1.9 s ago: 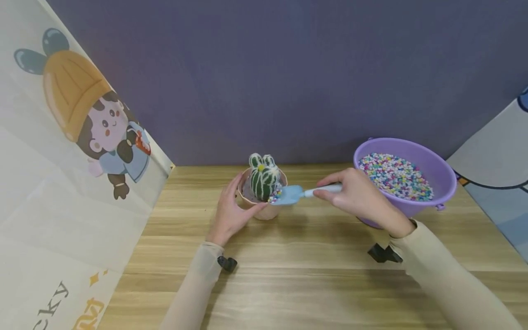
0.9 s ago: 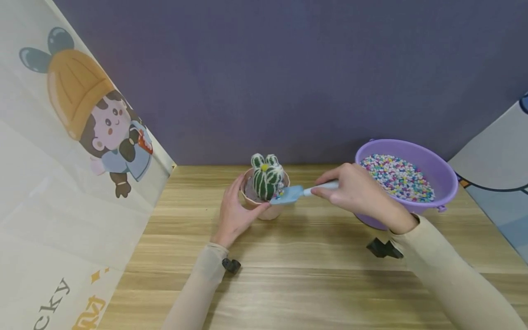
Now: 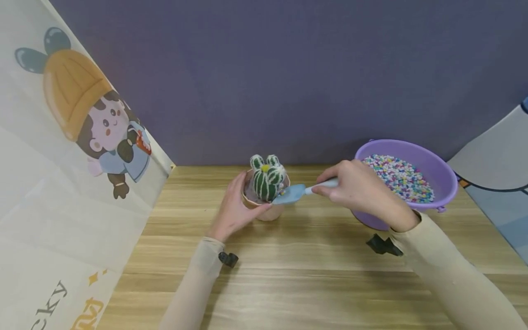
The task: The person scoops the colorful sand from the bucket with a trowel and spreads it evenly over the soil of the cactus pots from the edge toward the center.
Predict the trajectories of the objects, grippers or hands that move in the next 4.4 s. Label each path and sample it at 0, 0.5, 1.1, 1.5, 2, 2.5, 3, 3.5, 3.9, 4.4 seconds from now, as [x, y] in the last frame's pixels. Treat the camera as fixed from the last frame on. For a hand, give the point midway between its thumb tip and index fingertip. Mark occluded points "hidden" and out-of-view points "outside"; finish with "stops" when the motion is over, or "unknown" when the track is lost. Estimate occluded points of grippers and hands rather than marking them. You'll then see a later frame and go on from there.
light blue trowel: [306, 191] [301, 193] [299, 192] [300, 193] [302, 194] [310, 196] [323, 196] [346, 184] [363, 181] [385, 178]
left hand: [259, 188] [259, 189] [259, 189] [259, 190] [260, 190] [262, 189] [262, 188] [266, 195] [283, 209] [311, 214]
right hand: [317, 190] [311, 193] [308, 194] [311, 193] [313, 195] [324, 196] [341, 196] [368, 186] [387, 184] [412, 181]

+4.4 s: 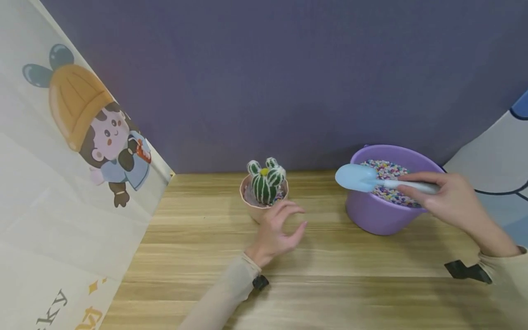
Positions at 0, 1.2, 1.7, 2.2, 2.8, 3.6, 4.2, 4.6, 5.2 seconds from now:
light blue trowel: [380, 182] [400, 178] [421, 188] [411, 185] [399, 182] [400, 181] [413, 184] [412, 185] [406, 182]
left hand: [308, 219] [360, 191] [367, 185] [367, 185] [367, 185] [368, 185] [366, 185] stops
right hand: [406, 185] [424, 180] [452, 185] unknown

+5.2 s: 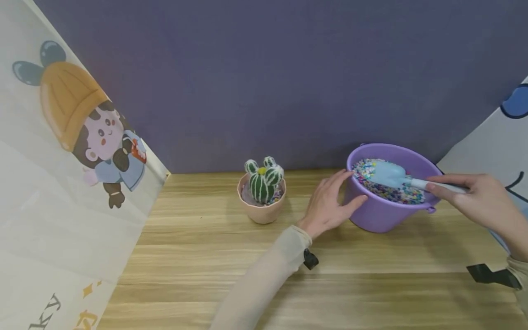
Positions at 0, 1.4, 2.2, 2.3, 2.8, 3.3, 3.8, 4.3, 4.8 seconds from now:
light blue trowel: [408, 181] [366, 191] [333, 200] [328, 202] [316, 205] [304, 205] [304, 199] stops
left hand: [364, 184] [326, 201] [281, 206] [274, 204] [251, 194] [253, 192] [257, 191] [259, 193] [263, 192]
right hand: [435, 184] [388, 193] [352, 202] [347, 203] [332, 205] [319, 203] [315, 200] stops

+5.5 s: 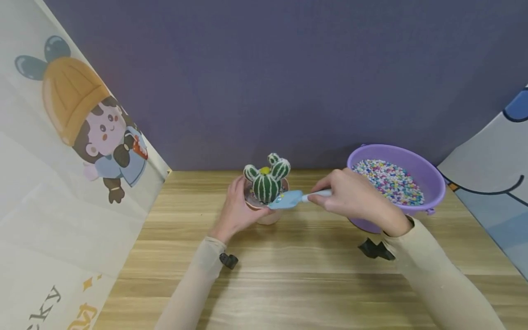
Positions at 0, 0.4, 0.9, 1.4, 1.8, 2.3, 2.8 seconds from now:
light blue trowel: [303, 198] [305, 196] [304, 195] [309, 195] [313, 199] [328, 195] [359, 187]
left hand: [262, 192] [261, 191] [263, 192] [263, 192] [263, 192] [257, 182] [265, 183]
right hand: [312, 200] [313, 197] [312, 195] [317, 196] [326, 200] [346, 197] [380, 191]

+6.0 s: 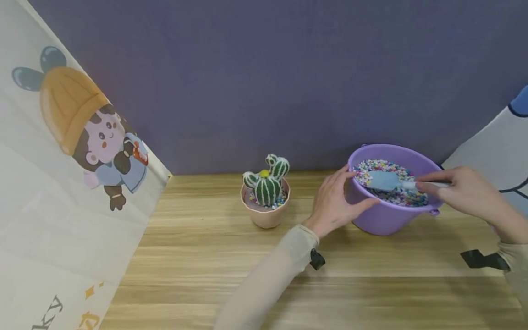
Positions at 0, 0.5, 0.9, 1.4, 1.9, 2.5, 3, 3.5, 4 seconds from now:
light blue trowel: [401, 184] [414, 185] [418, 185] [421, 184] [419, 181] [399, 184] [375, 188] [356, 204] [343, 207]
left hand: [372, 186] [371, 186] [371, 186] [369, 186] [359, 193] [329, 197] [307, 197] [292, 208] [283, 209]
right hand: [424, 183] [440, 184] [447, 185] [451, 184] [447, 182] [422, 187] [399, 191] [380, 208] [366, 212]

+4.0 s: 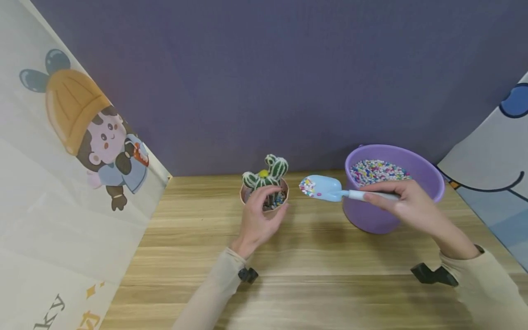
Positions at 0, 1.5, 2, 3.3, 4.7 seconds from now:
light blue trowel: [345, 192] [310, 203] [305, 201] [293, 203] [309, 196]
left hand: [287, 198] [257, 195] stops
right hand: [367, 195] [324, 203] [317, 201] [301, 202] [323, 195]

